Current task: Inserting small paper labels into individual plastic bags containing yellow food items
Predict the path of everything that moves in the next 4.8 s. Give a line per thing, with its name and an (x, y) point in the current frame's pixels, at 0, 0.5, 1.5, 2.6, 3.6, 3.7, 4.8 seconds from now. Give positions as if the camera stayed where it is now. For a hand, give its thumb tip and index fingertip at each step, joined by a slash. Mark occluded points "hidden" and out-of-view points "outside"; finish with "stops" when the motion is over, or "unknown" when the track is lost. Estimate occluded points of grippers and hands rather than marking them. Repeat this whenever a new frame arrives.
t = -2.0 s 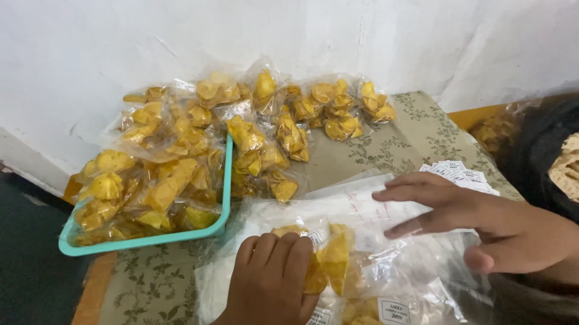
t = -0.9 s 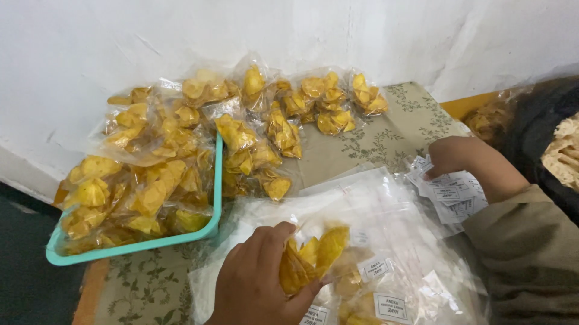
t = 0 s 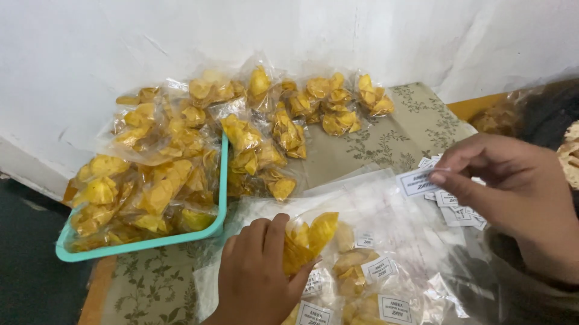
small clear bag of yellow chips: (309, 241) (313, 237) (314, 249) (313, 247) (320, 251) (319, 253) (338, 272)
small white paper label: (419, 182) (366, 214) (339, 248) (342, 239) (338, 241) (340, 244) (354, 270)
left hand: (313, 263)/(285, 218) (304, 257)/(283, 215) (318, 268)/(298, 210) (313, 260)/(311, 235) (330, 271)/(313, 225) (333, 286)/(314, 223) (337, 282)/(336, 247)
right hand: (432, 178)/(436, 172) (394, 196)/(362, 211) (363, 242)/(348, 238) (368, 241)/(358, 234) (364, 231)/(343, 219) (366, 233)/(347, 221) (378, 223)/(366, 235)

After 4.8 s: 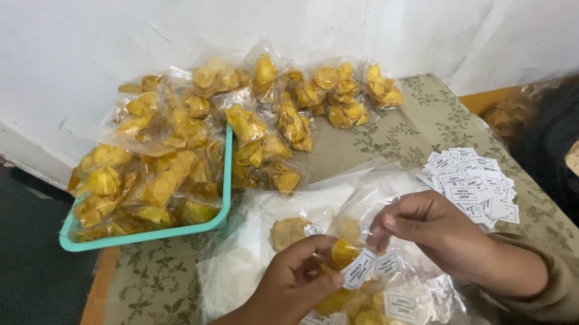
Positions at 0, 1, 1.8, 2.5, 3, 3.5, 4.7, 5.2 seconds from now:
small clear bag of yellow chips: (342, 269) (370, 251) (446, 196) (374, 178) stops
small white paper label: (359, 268) (398, 240) (461, 175) (396, 176) stops
large clear bag of labeled chip packets: (366, 300) (366, 300) (366, 300) (350, 276) (348, 313) hidden (327, 313) outside
left hand: (341, 278)/(340, 242) (328, 267)/(317, 229) (325, 258)/(320, 231) (376, 223)/(366, 216) (329, 175)/(319, 185) (257, 182)/(230, 172) (279, 291)/(297, 315) (292, 313)/outside
right hand: (384, 220)/(372, 231) (405, 217)/(378, 202) (466, 164)/(449, 171) (425, 166)/(424, 157) (468, 251)/(433, 230) (408, 151)/(496, 78) (443, 259)/(447, 217) outside/(342, 297)

